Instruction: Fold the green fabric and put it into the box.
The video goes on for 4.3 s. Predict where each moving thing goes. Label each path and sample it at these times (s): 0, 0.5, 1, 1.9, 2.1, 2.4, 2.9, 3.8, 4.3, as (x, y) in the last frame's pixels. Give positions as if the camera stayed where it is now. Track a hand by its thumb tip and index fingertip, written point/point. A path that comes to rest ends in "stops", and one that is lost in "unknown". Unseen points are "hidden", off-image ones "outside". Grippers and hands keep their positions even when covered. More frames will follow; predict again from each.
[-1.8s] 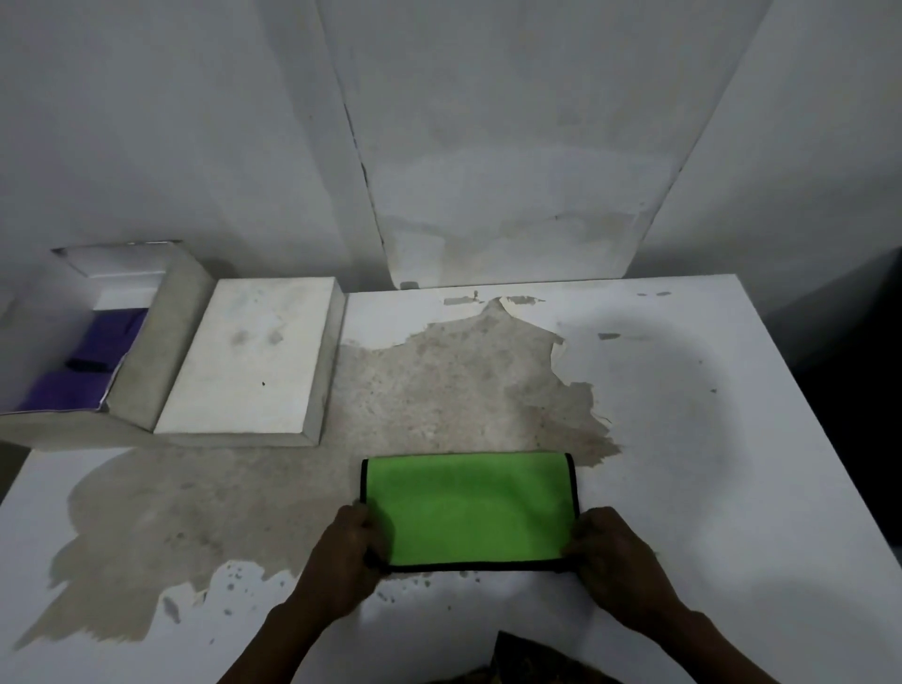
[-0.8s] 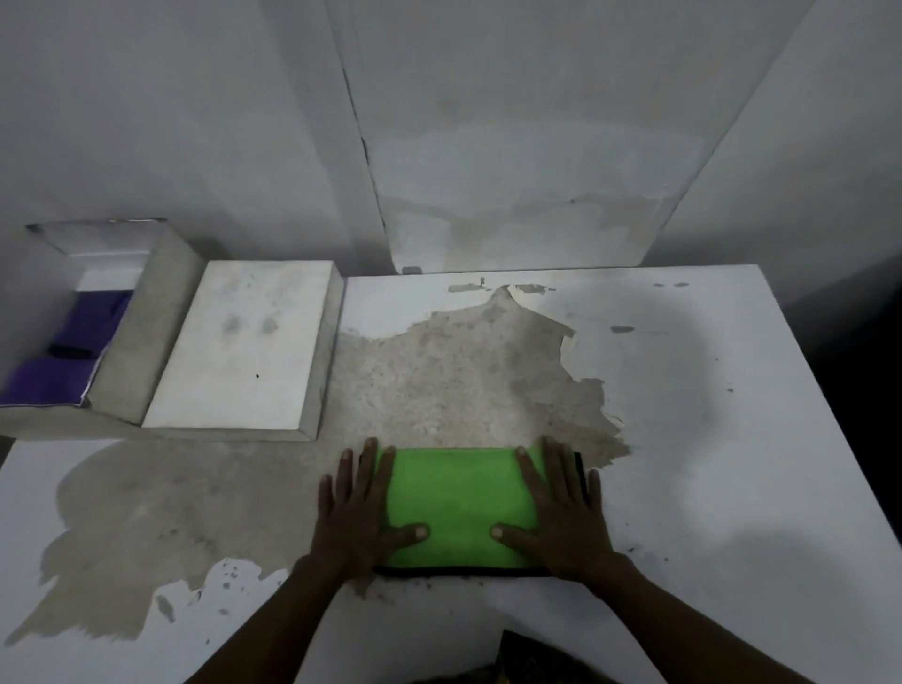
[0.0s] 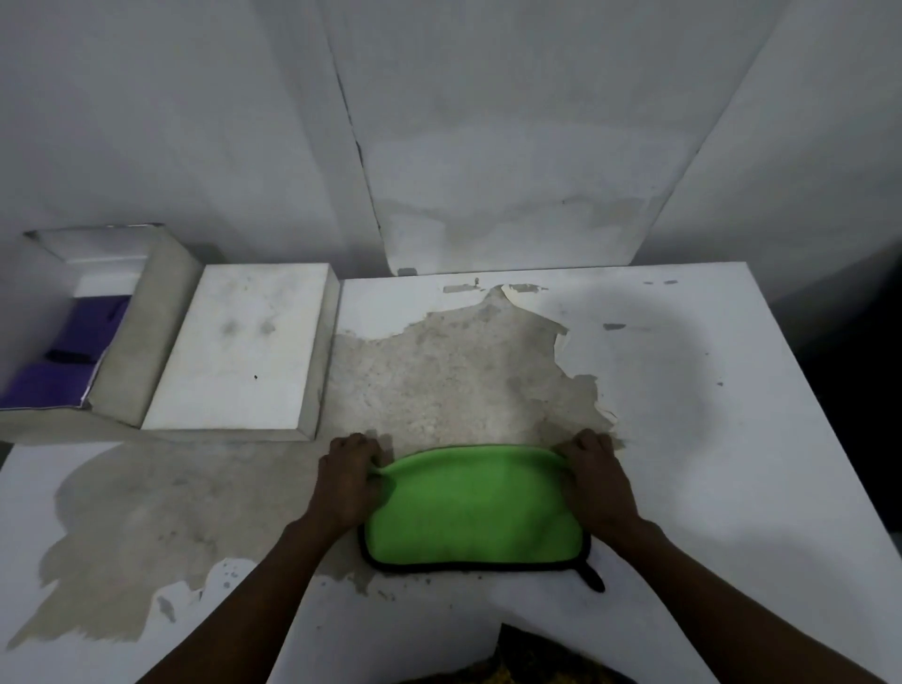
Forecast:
green cloth with black trim: (475, 508) (474, 537) (475, 545) (466, 549) (467, 549) (470, 548) (484, 546) (491, 509) (481, 503)
left hand: (374, 484)/(378, 470) (352, 564)/(365, 537) (348, 586)/(361, 571) (411, 558)/(402, 504) (403, 559)/(386, 502) (409, 558)/(390, 500) (474, 546)/(466, 504) (517, 444)/(511, 433) (490, 489)/(496, 415)
right hand: (568, 472)/(559, 453) (598, 553)/(594, 546) (598, 585)/(591, 570) (510, 557)/(513, 498) (527, 544)/(546, 486) (531, 544)/(552, 486) (525, 545)/(547, 484) (510, 489)/(533, 411) (525, 449)/(506, 407)

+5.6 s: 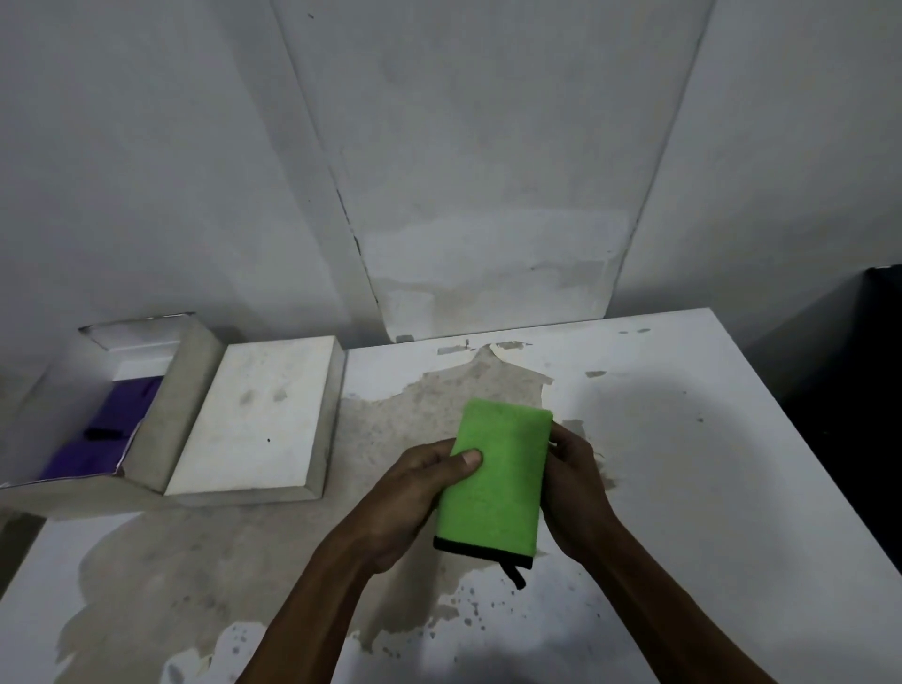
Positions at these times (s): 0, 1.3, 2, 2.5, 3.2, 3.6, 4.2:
green cloth with black trim: (495, 481) (501, 459) (473, 439) (345, 485) (51, 486) (24, 419) (60, 394)
left hand: (478, 451)/(502, 447) (498, 507)/(496, 477) (477, 492)/(433, 433) (320, 410)/(333, 419) (27, 418)/(47, 404) outside/(43, 406) (26, 401)/(27, 378)
right hand: (515, 438)/(499, 428) (517, 408)/(501, 407) (466, 453)/(468, 412) (331, 495)/(338, 438) (51, 415)/(69, 410) (39, 364)/(47, 367) (70, 386)/(98, 384)

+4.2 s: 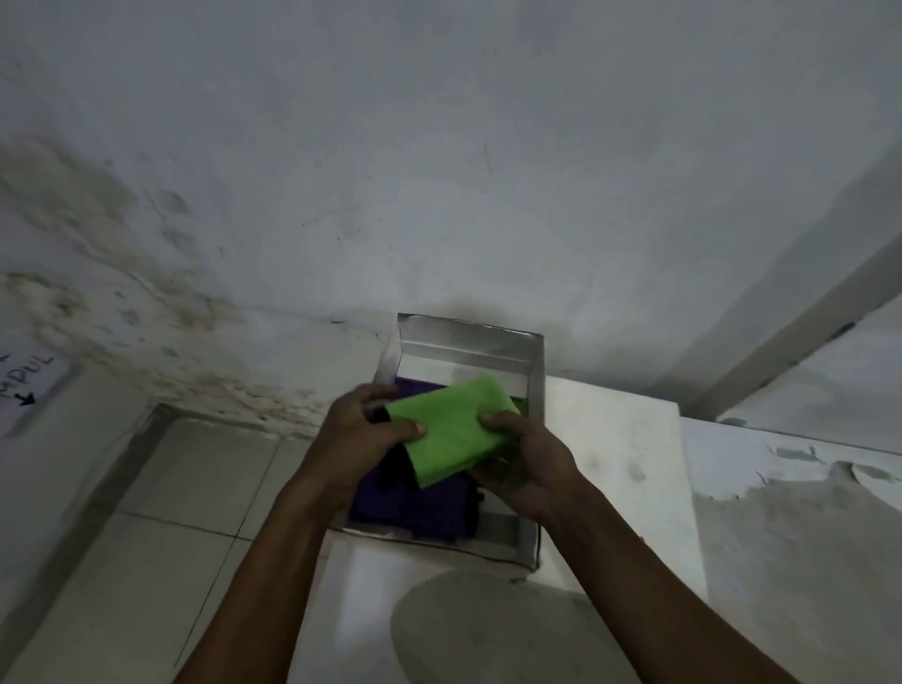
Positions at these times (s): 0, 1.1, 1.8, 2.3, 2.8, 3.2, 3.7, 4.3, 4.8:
green cloth with black trim: (451, 429) (447, 386) (443, 380) (443, 381) (446, 381) (448, 386) (447, 386) (445, 379) (440, 379)
left hand: (426, 433)/(406, 393) (364, 350)/(362, 347) (382, 355)/(373, 348) (383, 358)/(373, 349) (386, 360)/(376, 350) (387, 360)/(377, 350) (387, 364)/(380, 355) (387, 366)/(382, 356) (395, 375)/(385, 355)
right hand: (473, 425)/(476, 419) (446, 388)/(463, 382) (440, 371)/(478, 382) (426, 377)/(453, 391) (414, 429)/(412, 364) (412, 422)/(400, 360) (424, 405)/(415, 368) (443, 418)/(417, 380) (462, 410)/(455, 379)

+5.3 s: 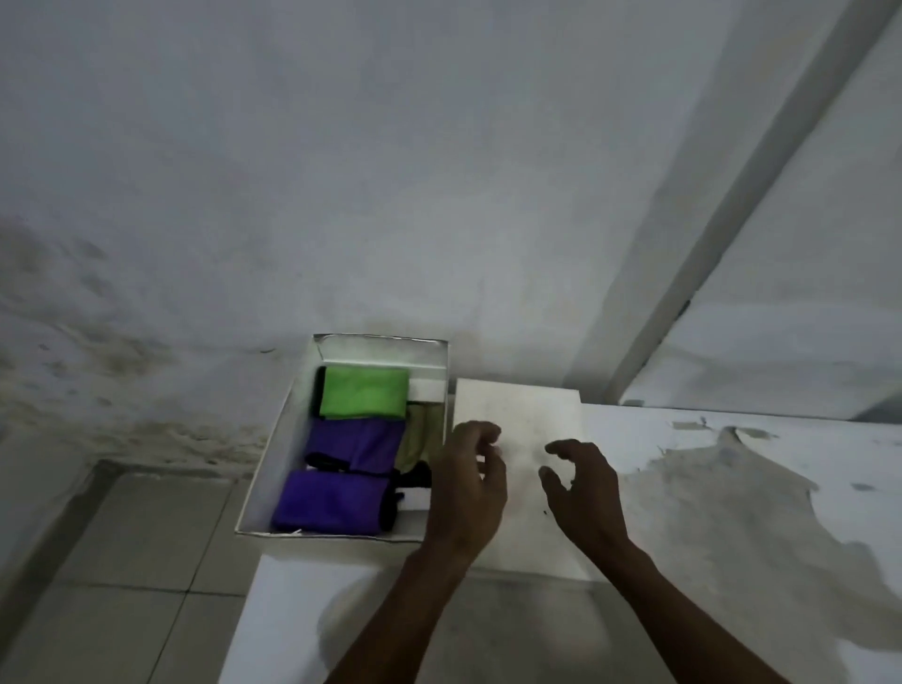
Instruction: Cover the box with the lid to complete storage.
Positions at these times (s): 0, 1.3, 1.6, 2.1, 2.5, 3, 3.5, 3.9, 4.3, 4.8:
white box lid: (519, 472) (565, 492) (591, 476) (528, 425) (381, 413) (344, 405) (355, 384) (363, 388) (357, 392) (365, 404)
left hand: (491, 446)/(499, 426) (548, 460)/(509, 459) (575, 457)/(542, 433) (491, 429)/(457, 376) (307, 428)/(303, 409) (268, 411)/(278, 416) (267, 388)/(276, 376) (284, 405)/(287, 379) (283, 405)/(282, 382) (289, 410)/(292, 398)
right hand: (543, 470)/(547, 448) (627, 484)/(595, 504) (656, 477)/(610, 484) (610, 429)/(572, 442) (456, 407)/(454, 438) (411, 396)/(422, 407) (419, 378)/(422, 387) (418, 387)/(429, 384) (420, 390)/(430, 389) (428, 408)/(428, 416)

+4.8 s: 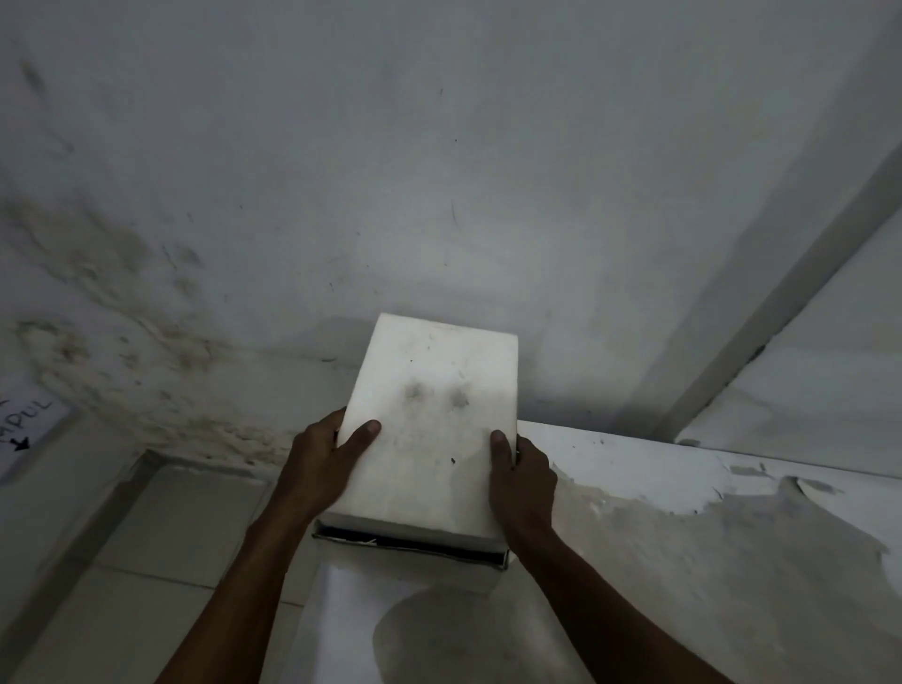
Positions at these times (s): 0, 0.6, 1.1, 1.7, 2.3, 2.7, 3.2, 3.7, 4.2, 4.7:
white box lid: (433, 420) (434, 444) (431, 455) (432, 457) (430, 462) (433, 465) (429, 475) (431, 470) (436, 484) (441, 467)
left hand: (372, 421)/(371, 409) (370, 441)/(354, 440) (365, 441)/(347, 477) (409, 354)/(374, 333) (405, 327)/(383, 355) (408, 333)/(378, 360) (411, 354)/(391, 358) (378, 413)/(374, 415) (369, 428)/(375, 431) (379, 422)/(376, 423)
right hand: (502, 430)/(497, 437) (508, 431)/(515, 475) (510, 437)/(516, 484) (488, 359)/(501, 359) (503, 339)/(498, 367) (502, 347)/(503, 369) (494, 374)/(507, 370) (502, 446)/(506, 435) (516, 464)/(514, 455) (515, 447)/(518, 442)

